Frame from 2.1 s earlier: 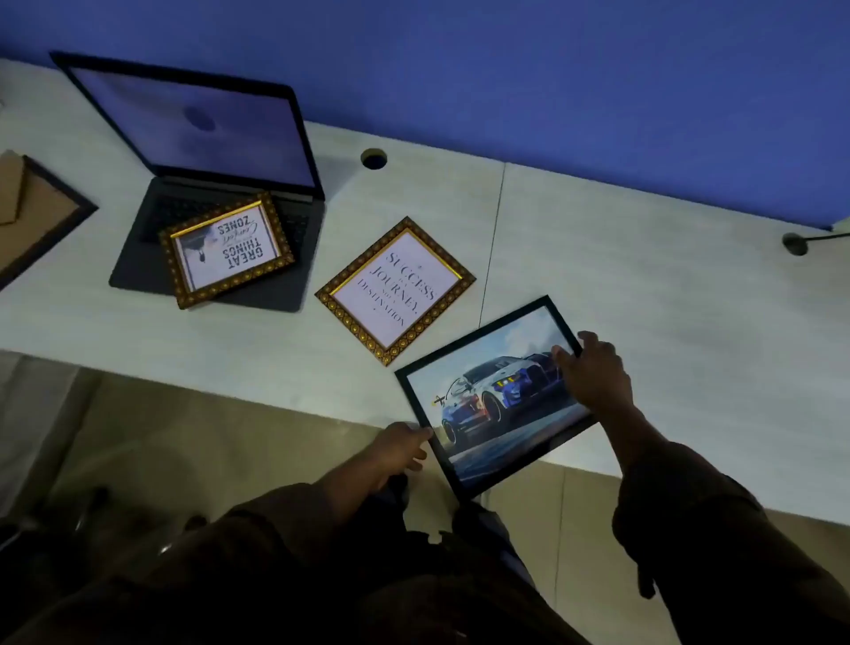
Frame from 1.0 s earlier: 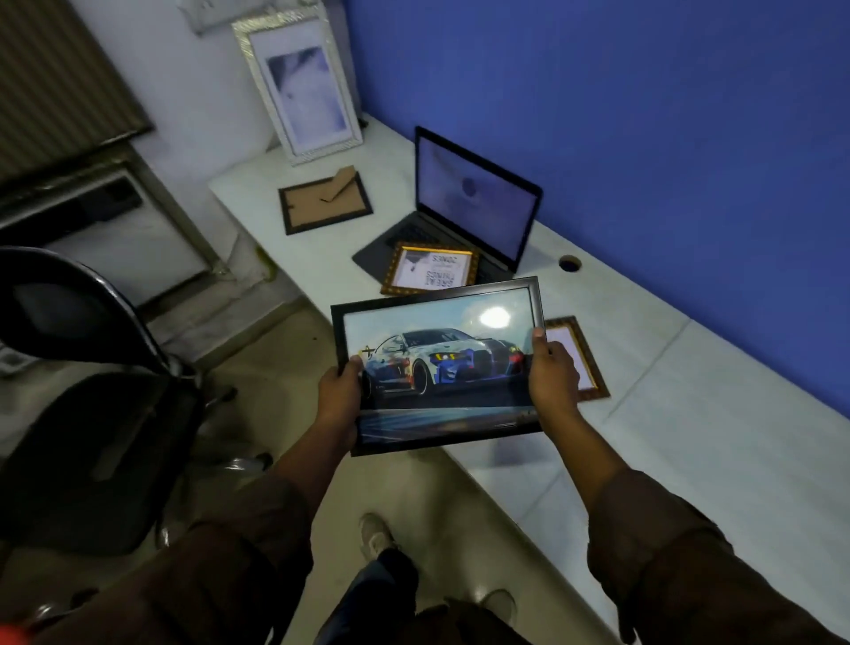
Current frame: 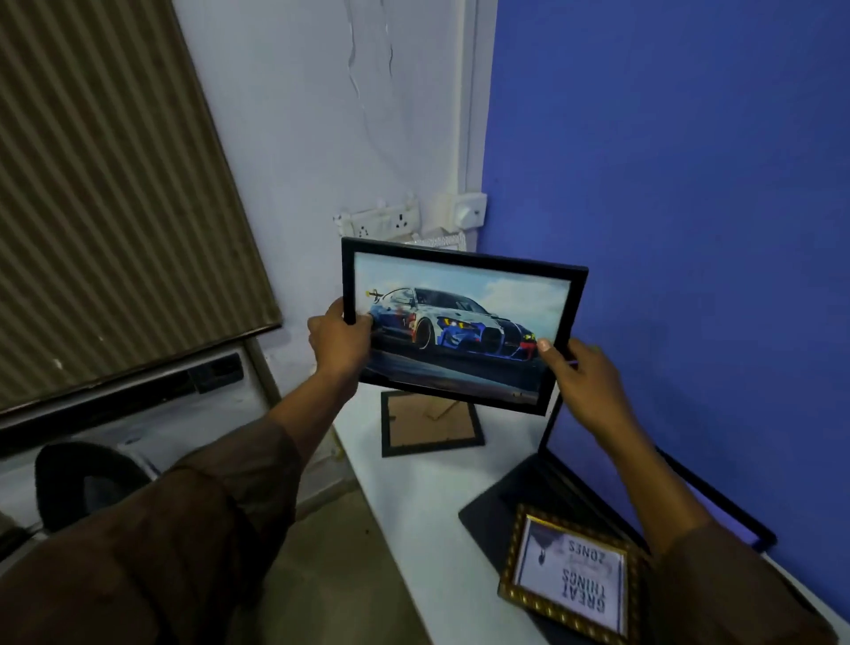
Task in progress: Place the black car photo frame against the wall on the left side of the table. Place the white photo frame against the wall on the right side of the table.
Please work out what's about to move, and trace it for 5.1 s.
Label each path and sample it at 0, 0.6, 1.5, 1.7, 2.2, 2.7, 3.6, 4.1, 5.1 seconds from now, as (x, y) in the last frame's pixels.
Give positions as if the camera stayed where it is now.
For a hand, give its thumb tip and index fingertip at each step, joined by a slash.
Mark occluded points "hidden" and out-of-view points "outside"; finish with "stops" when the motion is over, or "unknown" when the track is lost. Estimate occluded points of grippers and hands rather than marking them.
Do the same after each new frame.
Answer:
black car photo frame: (458, 327) (527, 276) (557, 342) (560, 340) (559, 338) (565, 346) stops
white patterned photo frame: (436, 245) (436, 245) (436, 245) (436, 245) (436, 245) (436, 245) (413, 266) (412, 269) (464, 273)
left hand: (364, 315)/(360, 299) (463, 270)/(466, 262) (505, 319)/(511, 318) (506, 317)/(517, 313) (514, 327)/(512, 315) (461, 347)/(447, 337) (396, 302)/(391, 300) (388, 299)/(393, 303) (438, 254)/(445, 251)
right hand: (545, 339)/(546, 344) (583, 290)/(595, 299) (583, 364)/(600, 375) (581, 365)/(601, 374) (585, 353)/(613, 376) (517, 330)/(547, 311) (453, 282)/(474, 288) (453, 284)/(457, 284) (519, 332)/(538, 326)

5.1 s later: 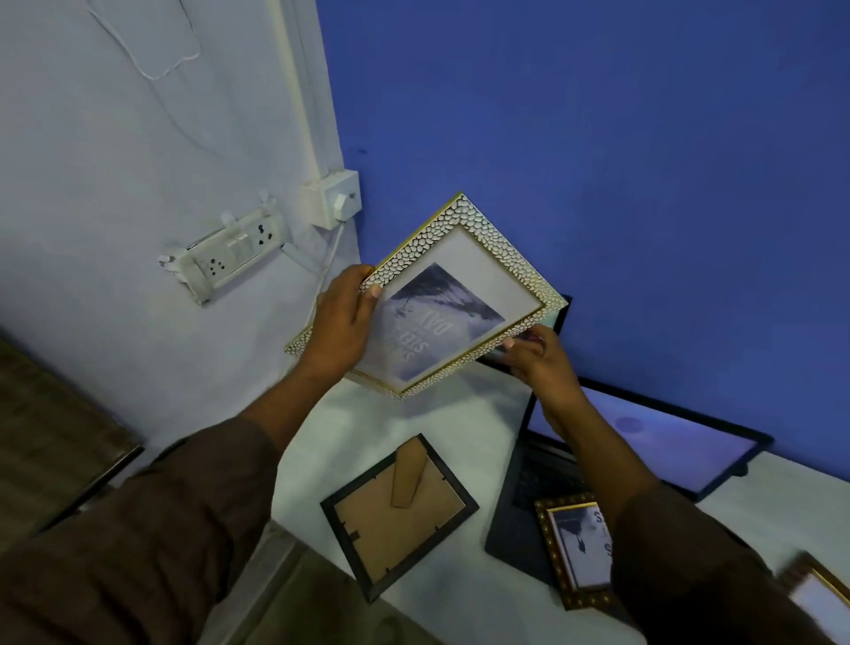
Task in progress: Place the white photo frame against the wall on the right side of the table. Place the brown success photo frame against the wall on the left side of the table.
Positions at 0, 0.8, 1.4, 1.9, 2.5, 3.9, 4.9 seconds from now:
white patterned photo frame: (428, 303) (584, 325) outside outside outside outside outside
left hand: (374, 284)/(375, 275) (487, 260)/(475, 232) (692, 396)/(632, 396) (823, 453)/(835, 453) outside (833, 397)/(790, 399) (687, 545)/(660, 542)
right hand: (503, 344)/(513, 328) (725, 316)/(704, 326) outside outside outside outside (774, 573)/(790, 546)

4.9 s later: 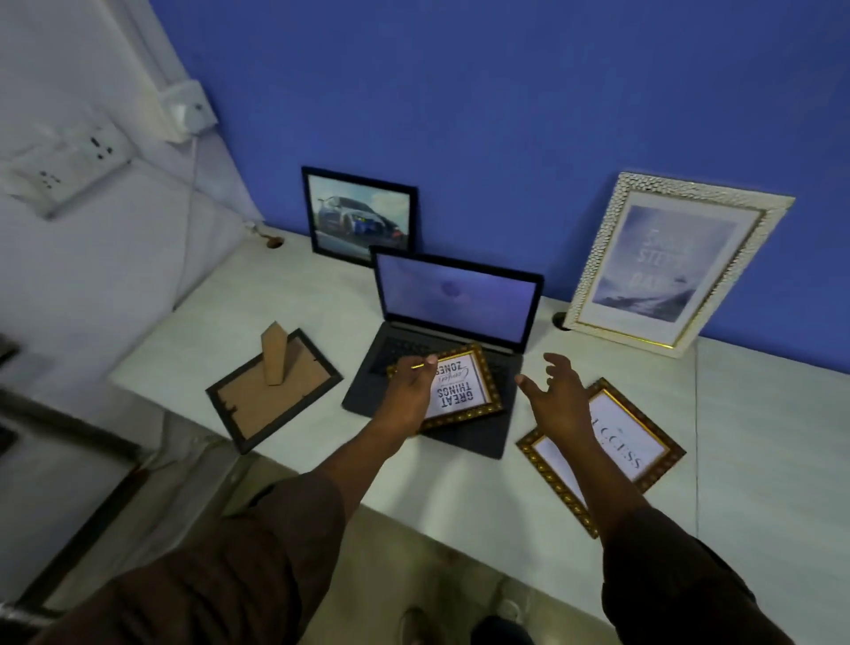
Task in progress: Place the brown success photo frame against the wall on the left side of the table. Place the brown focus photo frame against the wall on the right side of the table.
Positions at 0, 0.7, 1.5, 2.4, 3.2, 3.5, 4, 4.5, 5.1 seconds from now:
brown "Success is a journey" photo frame: (604, 452) (596, 455) (563, 437) (250, 327) (205, 257) (214, 252) stops
left hand: (432, 354)/(429, 362) (564, 418)/(542, 415) (530, 404)/(526, 408) (168, 339)/(177, 335) (151, 271)/(155, 275) (160, 260)/(174, 264) (167, 265)/(176, 274) (173, 272)/(176, 283) (213, 368)/(197, 374)
right hand: (517, 374)/(543, 358) (624, 461)/(663, 457) (624, 430)/(625, 442) (268, 277)/(275, 290) (214, 218)/(213, 224) (219, 221)/(222, 223) (217, 228)/(223, 217) (227, 238)/(247, 226) (269, 313)/(288, 309)

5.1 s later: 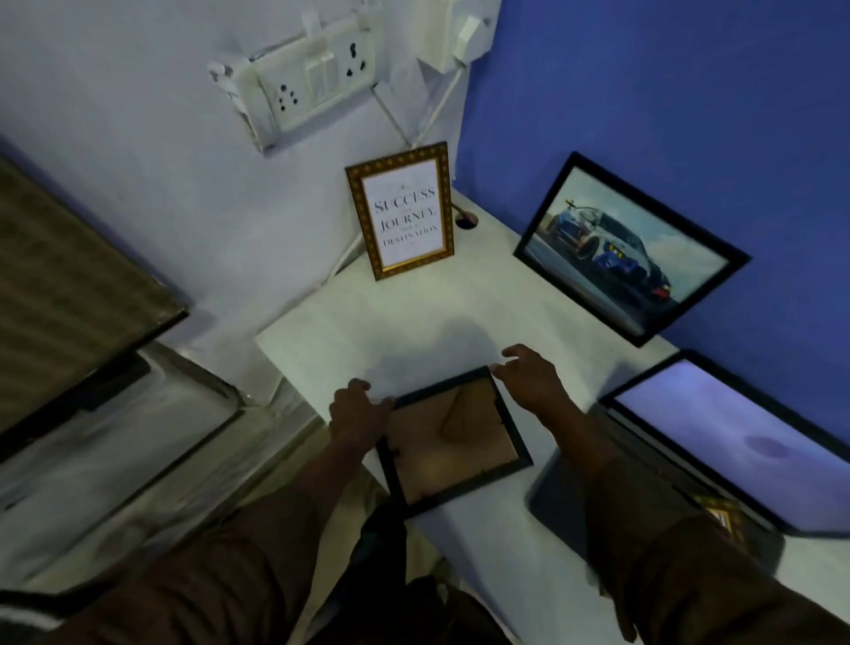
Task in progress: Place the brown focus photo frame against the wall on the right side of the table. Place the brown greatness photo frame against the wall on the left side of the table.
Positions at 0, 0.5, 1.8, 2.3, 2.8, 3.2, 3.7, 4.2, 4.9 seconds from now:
dark brown "Stay focused" photo frame: (452, 440) (443, 444) (606, 452) outside outside outside outside outside outside
left hand: (395, 401)/(367, 390) (411, 492)/(409, 504) (511, 433)/(499, 430) outside outside outside outside outside outside/(796, 615)
right hand: (489, 364)/(501, 355) (492, 446)/(496, 429) (701, 554)/(691, 516) outside outside outside outside outside outside

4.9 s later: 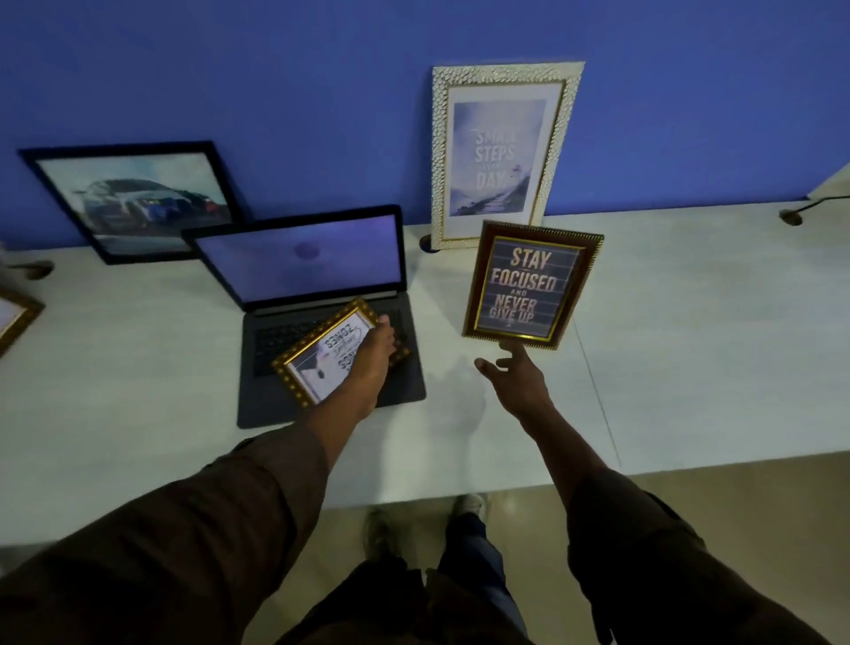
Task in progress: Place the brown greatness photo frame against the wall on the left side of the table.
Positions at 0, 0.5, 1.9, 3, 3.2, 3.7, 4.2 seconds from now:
brown "Great things" photo frame: (337, 355) (345, 358) (95, 376) (38, 359) (62, 366) (91, 343) (105, 349)
left hand: (387, 314)/(395, 327) (315, 397)/(325, 399) outside outside outside outside/(17, 334) outside/(45, 347)
right hand: (477, 357)/(500, 344) (405, 356)/(422, 337) (53, 288)/(96, 315) outside/(32, 310) (1, 294)/(58, 314) (59, 334)/(87, 305) (73, 343)/(104, 310)

